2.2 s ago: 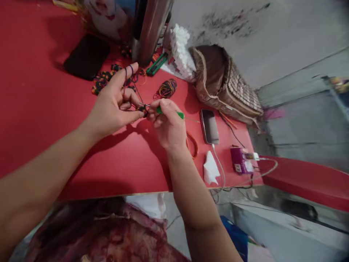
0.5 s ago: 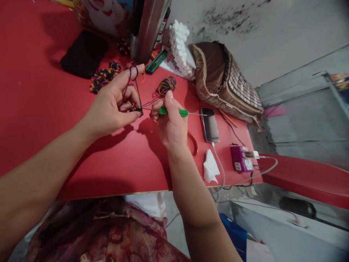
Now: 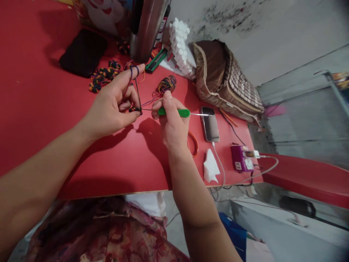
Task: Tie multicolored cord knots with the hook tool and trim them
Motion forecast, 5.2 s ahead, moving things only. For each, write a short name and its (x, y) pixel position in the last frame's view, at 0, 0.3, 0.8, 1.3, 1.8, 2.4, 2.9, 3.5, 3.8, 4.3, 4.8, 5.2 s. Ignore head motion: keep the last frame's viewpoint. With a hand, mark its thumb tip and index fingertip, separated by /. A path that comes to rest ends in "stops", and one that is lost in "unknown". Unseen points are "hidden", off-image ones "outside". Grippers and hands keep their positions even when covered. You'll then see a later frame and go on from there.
multicolored knotted cord piece: (137, 110) (137, 110) (144, 109) (143, 111) (150, 105) (145, 102) (144, 102) (142, 100) (142, 101) (141, 104) (142, 106) (145, 107)
left hand: (144, 117)/(151, 67) (144, 118)/(151, 68) (145, 111)/(139, 67) (136, 99)/(136, 62) (130, 76)/(134, 77) (153, 105)/(141, 76) (147, 107)/(142, 76) (146, 107)/(142, 81) (148, 106)/(142, 82) (147, 105)/(142, 83) (146, 106)/(142, 84) (148, 108)/(146, 85)
right hand: (169, 87)/(155, 110) (169, 87)/(155, 109) (148, 99)/(142, 97) (145, 106)/(146, 102) (157, 100)/(152, 96) (148, 100)/(145, 98) (152, 99)/(147, 93) (152, 99)/(149, 93) (154, 96)/(150, 94) (160, 91)/(150, 99) (157, 93)/(152, 101) (162, 87)/(151, 102)

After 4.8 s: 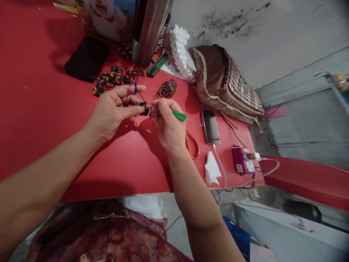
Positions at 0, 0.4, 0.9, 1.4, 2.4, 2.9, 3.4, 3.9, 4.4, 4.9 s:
green-handled crochet hook: (173, 113) (169, 113) (166, 112) (163, 111) (168, 113) stops
multicolored knotted cord piece: (144, 109) (146, 110) (148, 114) (146, 114) (149, 115) (149, 113) (149, 111) stops
left hand: (147, 109)/(144, 88) (150, 111)/(148, 89) (149, 114)/(150, 95) (148, 112)/(149, 90) (155, 118)/(150, 93) (156, 118)/(152, 91) (154, 114)/(150, 93) (152, 101)/(151, 96) (151, 107)/(145, 97) (148, 115)/(148, 98)
right hand: (159, 97)/(153, 104) (163, 91)/(152, 105) (165, 87)/(155, 107) (163, 86)/(156, 103) (165, 88)/(157, 104) (161, 91)/(156, 103) (166, 87)/(160, 100) (168, 86)/(161, 99) (162, 90)/(156, 101) (154, 97)/(157, 100)

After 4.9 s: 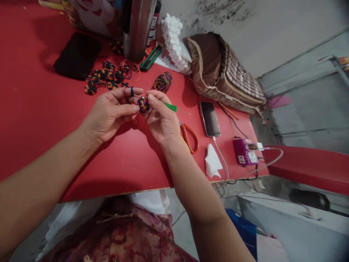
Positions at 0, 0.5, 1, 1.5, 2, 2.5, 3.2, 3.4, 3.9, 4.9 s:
green-handled crochet hook: (165, 105) (165, 105) (165, 107) (166, 105) (164, 106) (161, 106) (153, 109) (153, 109) (152, 109) (156, 108)
multicolored knotted cord piece: (143, 105) (143, 106) (138, 107) (140, 107) (140, 108) (138, 104) (138, 101) (137, 101) (137, 101) (127, 95)
left hand: (142, 110)/(141, 92) (143, 112)/(140, 85) (140, 97)/(137, 88) (144, 105)/(139, 90) (143, 105)/(138, 91) (142, 103)/(135, 80) (145, 101)/(132, 78) (143, 101)/(131, 78) (139, 101)/(132, 78) (124, 93)/(127, 73)
right hand: (146, 90)/(150, 94) (148, 93)/(150, 93) (142, 93)/(141, 97) (142, 92)/(151, 99) (140, 92)/(147, 103) (144, 92)/(145, 98) (137, 99)/(136, 96) (135, 100)/(136, 95) (138, 99)/(134, 96) (142, 99)/(137, 93)

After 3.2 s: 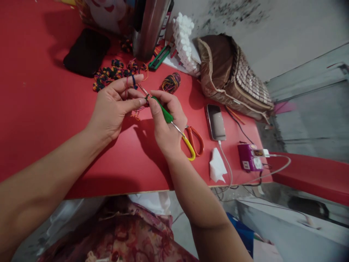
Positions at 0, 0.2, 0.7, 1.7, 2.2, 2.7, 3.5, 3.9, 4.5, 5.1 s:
multicolored knotted cord piece: (147, 101) (147, 101) (147, 101) (136, 94) (131, 94) (135, 97) (142, 99) (146, 100) (130, 96) (134, 101)
left hand: (155, 102)/(143, 77) (154, 101)/(142, 78) (149, 101)/(143, 77) (134, 92)/(139, 72) (125, 92)/(135, 75) (135, 94)/(130, 73) (155, 96)/(144, 75) (156, 96)/(142, 74) (137, 93)/(133, 73) (137, 96)/(135, 78)
right hand: (148, 99)/(146, 96) (145, 100)/(146, 95) (149, 100)/(145, 95) (153, 99)/(147, 93) (156, 102)/(146, 97) unknown

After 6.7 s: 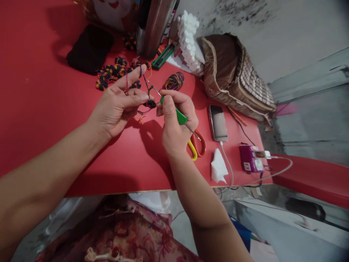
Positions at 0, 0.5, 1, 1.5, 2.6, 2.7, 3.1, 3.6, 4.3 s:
green-handled crochet hook: (174, 110) (171, 112) (168, 114) (167, 114) (170, 114) (174, 111) (174, 110) (173, 110) (166, 115)
multicolored knotted cord piece: (151, 102) (153, 104) (153, 105) (152, 105) (132, 93) (135, 94) (146, 97) (144, 98) (149, 105)
left hand: (153, 96)/(147, 66) (157, 100)/(148, 61) (159, 101)/(147, 56) (157, 101)/(145, 57) (135, 90)/(135, 73) unknown
right hand: (166, 97)/(158, 93) (163, 99)/(156, 95) (160, 100)/(154, 95) (159, 101)/(154, 95) (162, 103)/(152, 97) (165, 101)/(156, 96) (167, 98)/(157, 95) (165, 98)/(157, 96) (155, 98)/(151, 96)

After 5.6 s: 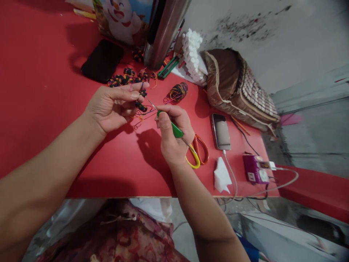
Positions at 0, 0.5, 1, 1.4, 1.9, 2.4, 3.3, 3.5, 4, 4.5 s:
green-handled crochet hook: (170, 124) (172, 125) (176, 120) (174, 119) (169, 122) (167, 124) (171, 126) (172, 126) (176, 121) (175, 120)
multicolored knotted cord piece: (141, 104) (139, 105) (151, 106) (149, 107) (155, 112) (154, 111) (140, 107) (139, 108) (152, 114) (148, 111)
left hand: (140, 96)/(143, 84) (139, 98)/(143, 86) (158, 101)/(153, 83) (157, 100)/(151, 78) (158, 104)/(152, 82) (160, 106)/(153, 75) (143, 98)/(145, 80) (143, 98)/(145, 84) (160, 108)/(157, 83) (164, 102)/(153, 64)
right hand: (162, 114)/(154, 109) (163, 114)/(157, 109) (170, 108)/(163, 106) (168, 108)/(162, 106) (164, 110)/(158, 106) (160, 109)/(156, 107) (162, 115)/(155, 110) (163, 115)/(155, 110) (170, 109)/(162, 106) (168, 108)/(161, 106)

